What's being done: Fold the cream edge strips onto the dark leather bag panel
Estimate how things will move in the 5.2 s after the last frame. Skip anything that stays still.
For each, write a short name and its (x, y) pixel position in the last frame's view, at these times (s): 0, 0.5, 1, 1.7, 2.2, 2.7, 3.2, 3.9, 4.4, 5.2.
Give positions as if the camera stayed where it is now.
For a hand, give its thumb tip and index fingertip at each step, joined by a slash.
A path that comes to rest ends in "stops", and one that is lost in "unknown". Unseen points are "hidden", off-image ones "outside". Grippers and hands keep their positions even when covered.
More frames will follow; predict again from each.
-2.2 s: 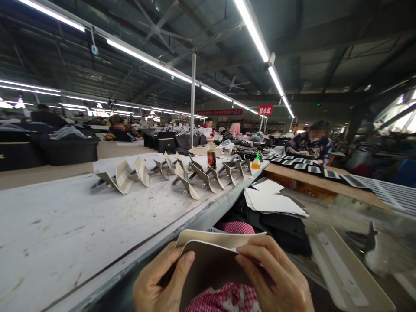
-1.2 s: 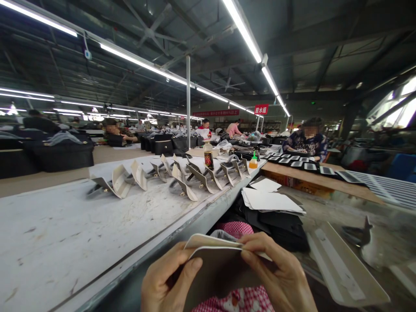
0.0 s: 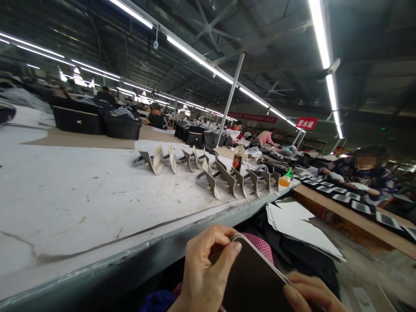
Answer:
dark leather bag panel with cream backing: (250, 279) (244, 278) (252, 283) (255, 295) (250, 284) (249, 265) (253, 264) (269, 282) (282, 298) (284, 300)
left hand: (235, 240)/(235, 260) (231, 239)/(227, 260) (233, 231)/(238, 242) (241, 248)/(238, 261) (243, 280)/(249, 273) (244, 266)/(246, 261) (231, 239)/(230, 250) (233, 260)/(233, 268) (244, 280)/(248, 277) (246, 283)/(268, 271)

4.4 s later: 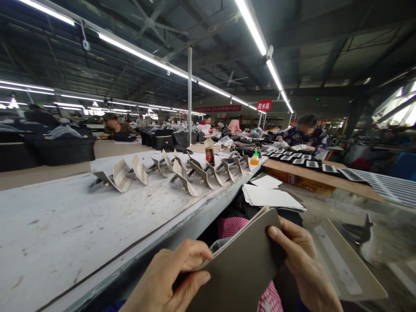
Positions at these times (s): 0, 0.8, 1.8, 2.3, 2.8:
dark leather bag panel with cream backing: (242, 267) (242, 268) (249, 269) (250, 269) (249, 276)
left hand: (206, 267)/(210, 262) (207, 269)/(224, 249) (219, 255)/(231, 251) (230, 248)/(236, 244) (240, 245)/(246, 252)
right hand: (267, 227)/(262, 232) (266, 227)/(260, 231) (272, 238)/(266, 239) (271, 240)/(271, 252) (270, 248)/(273, 264)

